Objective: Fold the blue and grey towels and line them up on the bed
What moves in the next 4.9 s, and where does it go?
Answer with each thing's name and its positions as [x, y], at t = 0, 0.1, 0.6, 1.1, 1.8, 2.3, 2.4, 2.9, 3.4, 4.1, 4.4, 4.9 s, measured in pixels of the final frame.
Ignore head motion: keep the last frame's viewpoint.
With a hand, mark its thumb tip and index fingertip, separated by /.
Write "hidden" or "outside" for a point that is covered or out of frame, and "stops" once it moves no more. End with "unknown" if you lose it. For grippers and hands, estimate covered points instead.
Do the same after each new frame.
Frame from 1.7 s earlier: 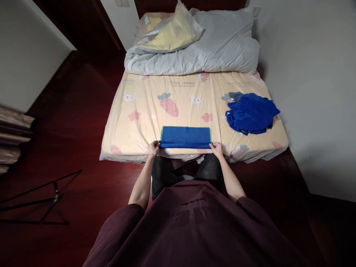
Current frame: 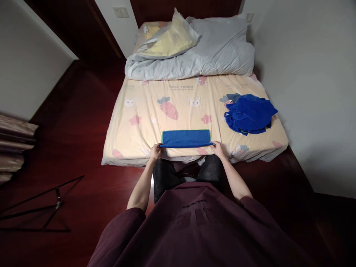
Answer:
blue towel with green trim: [186, 139] [186, 139] [186, 142] [186, 142] [186, 142] [185, 147] [185, 148] [184, 146] [184, 146] [183, 145] [182, 145] [181, 144]
left hand: [161, 149]/[164, 144] [161, 148]/[163, 144] [161, 147]/[161, 150] [161, 148]/[161, 148] [164, 152]/[168, 144] [160, 155]/[166, 149] [159, 156]/[164, 150] [160, 147]/[159, 145] [159, 146]/[158, 145] [164, 153]/[166, 142] [175, 153]/[174, 152] [171, 137]/[169, 140]
right hand: [211, 146]/[208, 143] [210, 145]/[208, 142] [209, 142]/[211, 144] [209, 142]/[210, 143] [206, 147]/[202, 141] [210, 149]/[204, 145] [209, 150]/[205, 146] [208, 142]/[209, 143] [207, 143]/[209, 143] [202, 147]/[198, 143] [202, 146]/[199, 141] [198, 150]/[197, 142]

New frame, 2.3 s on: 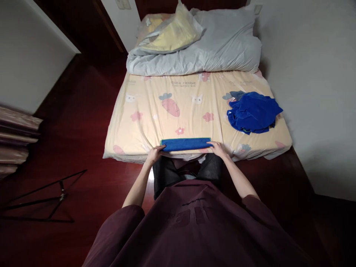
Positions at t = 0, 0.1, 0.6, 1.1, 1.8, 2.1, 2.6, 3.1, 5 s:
blue towel with green trim: [186, 145] [186, 145] [185, 144] [185, 143] [184, 143] [181, 143] [177, 143] [152, 127] [69, 110]
left hand: [161, 152]/[167, 146] [160, 153]/[165, 147] [161, 144]/[160, 141] [160, 143]/[160, 141] [165, 149]/[167, 139] [176, 150]/[175, 150] [172, 134]/[170, 137] [156, 113]/[155, 112] [110, 109]/[102, 106]
right hand: [211, 147]/[206, 143] [211, 148]/[207, 144] [209, 141]/[211, 141] [208, 141]/[210, 142] [203, 145]/[200, 141] [204, 144]/[200, 139] [199, 148]/[198, 140] [177, 141]/[178, 136] unknown

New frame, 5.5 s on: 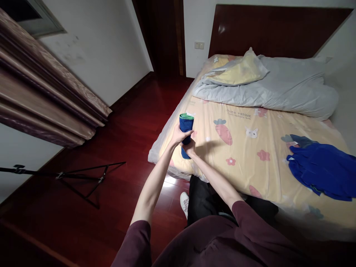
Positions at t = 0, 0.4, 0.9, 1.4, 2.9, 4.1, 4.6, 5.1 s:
blue towel with green trim: [186, 134] [187, 135] [187, 141] [190, 139] [184, 142] stops
royal blue towel: [325, 169] [325, 169] [325, 169] [325, 169] [231, 177] [167, 194] [170, 201] [189, 178]
left hand: [193, 131]/[186, 126] [191, 130]/[177, 115] [188, 140]/[184, 131] [190, 146]/[190, 142] [211, 189]/[214, 183] unknown

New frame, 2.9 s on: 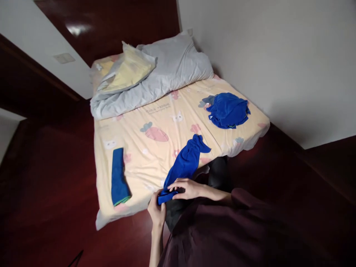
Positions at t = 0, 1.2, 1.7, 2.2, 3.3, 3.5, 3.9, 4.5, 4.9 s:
royal blue towel: [184, 165] [138, 242] [153, 236] [147, 205] [183, 175] [183, 162] [160, 129] [174, 152] [177, 154]
right hand: [173, 200]/[166, 191] [196, 214]/[196, 205] [205, 190]/[204, 191] [221, 145]/[218, 145] [244, 132]/[244, 132] [224, 121]/[228, 121] [221, 105]/[219, 103] [218, 143]/[215, 144] [224, 146]/[220, 147]

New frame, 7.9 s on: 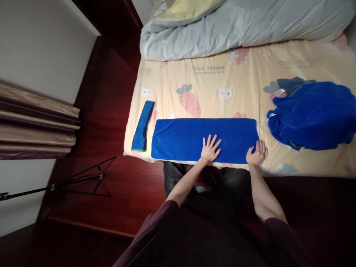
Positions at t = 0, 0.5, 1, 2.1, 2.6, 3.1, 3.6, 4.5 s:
royal blue towel: [204, 139] [207, 139] [205, 139] [194, 139] [195, 138] [198, 141] [200, 144] [200, 144]
left hand: [220, 150]/[220, 139] [172, 127]/[166, 120] [182, 140]/[180, 132] [185, 146]/[185, 137] [185, 146]/[185, 137] [185, 145]/[185, 137] [190, 167]/[186, 157] [208, 167]/[207, 165]
right hand: [253, 148]/[257, 141] [253, 149]/[257, 140] [254, 149]/[257, 141] [187, 137]/[187, 130] [240, 126]/[246, 119] [244, 144]/[246, 135] [241, 183]/[242, 174] [236, 180]/[237, 173]

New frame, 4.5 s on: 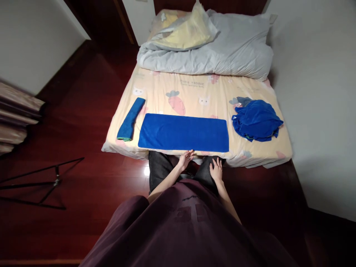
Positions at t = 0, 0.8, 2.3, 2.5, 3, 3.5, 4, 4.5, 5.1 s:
royal blue towel: [184, 133] [184, 132] [177, 102] [176, 87] [183, 83] [187, 83] [193, 105] [185, 103] [185, 123]
left hand: [190, 152]/[190, 151] [188, 150]/[188, 151] [140, 96]/[143, 102] [111, 38]/[121, 53] [116, 16]/[119, 25] [133, 26]/[119, 11] [130, 68]/[129, 62] [159, 76]/[153, 71] [171, 140]/[167, 137]
right hand: [212, 164]/[212, 159] [187, 117]/[187, 116] [206, 69]/[209, 71] [218, 56]/[221, 55] [246, 44]/[245, 46] [256, 45]/[257, 44] [258, 81]/[260, 80] [217, 88]/[225, 87] [201, 138]/[207, 138]

